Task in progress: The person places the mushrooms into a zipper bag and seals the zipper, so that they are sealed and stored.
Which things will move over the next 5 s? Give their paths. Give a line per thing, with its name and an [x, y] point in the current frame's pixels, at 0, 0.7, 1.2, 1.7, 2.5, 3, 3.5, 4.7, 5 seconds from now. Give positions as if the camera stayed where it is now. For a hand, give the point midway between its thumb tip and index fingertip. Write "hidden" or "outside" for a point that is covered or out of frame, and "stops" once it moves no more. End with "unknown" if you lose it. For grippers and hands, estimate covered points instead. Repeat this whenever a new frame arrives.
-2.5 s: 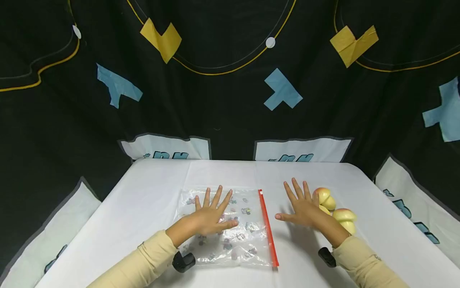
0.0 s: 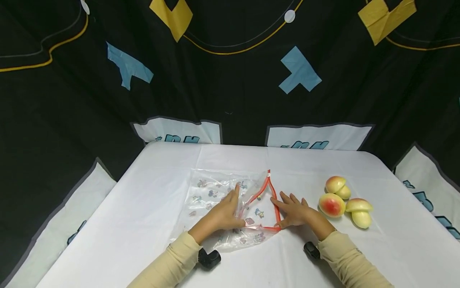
yellow toy mushroom with reddish cap: [332, 206] [332, 206] [332, 206] [328, 204] [293, 198] [257, 200] [248, 198] [224, 194] [219, 195]

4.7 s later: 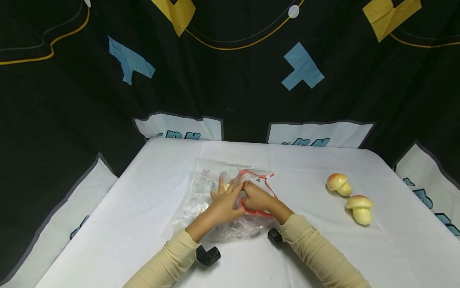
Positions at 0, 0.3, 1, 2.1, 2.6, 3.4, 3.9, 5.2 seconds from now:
yellow toy mushroom with reddish cap: [339, 184] [339, 184] [339, 184] [334, 183] [328, 182] [280, 185] [254, 197] [229, 188]
right hand: [234, 191] [233, 194] [279, 184] [326, 180] [320, 179] [270, 179] [244, 190] [235, 189]

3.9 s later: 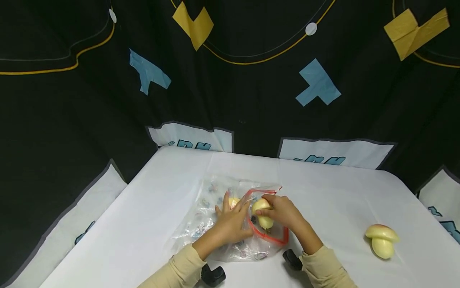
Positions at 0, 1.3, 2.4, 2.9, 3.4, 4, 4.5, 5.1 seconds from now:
yellow toy mushroom with reddish cap: [263, 214] [237, 201] [226, 200] stops
yellow toy mushroom with reddish cap: [382, 241] [382, 241] [382, 241] [382, 241] [350, 220] [266, 208] [257, 208] [252, 206]

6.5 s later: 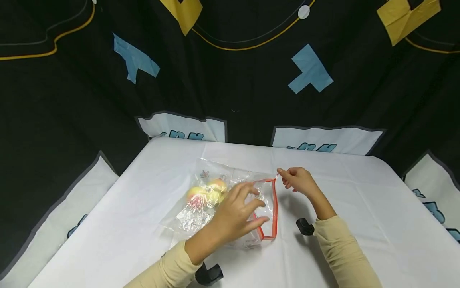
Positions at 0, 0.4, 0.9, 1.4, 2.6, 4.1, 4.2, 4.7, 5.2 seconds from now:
clear zipper bag with red seal: [223, 204] [223, 204] [224, 206] [223, 207] [231, 208] [255, 211] [256, 211] [255, 214] [252, 215]
yellow toy mushroom with reddish cap: [198, 198] [196, 199] [198, 200] [197, 201] [198, 197] [225, 209] [227, 207] [225, 207] [231, 208]
yellow toy mushroom with reddish cap: [216, 191] [215, 192] [216, 192] [215, 193] hidden hidden [244, 193] [242, 197] [241, 198]
yellow toy mushroom with reddish cap: hidden [230, 205] [231, 205] [230, 204] [236, 209] [256, 211] stops
left hand: [259, 212] [256, 234] [261, 243] unknown
right hand: [274, 176] [271, 177] [270, 171] [270, 173] [274, 169] [301, 253] [308, 252] [283, 175] [260, 211]

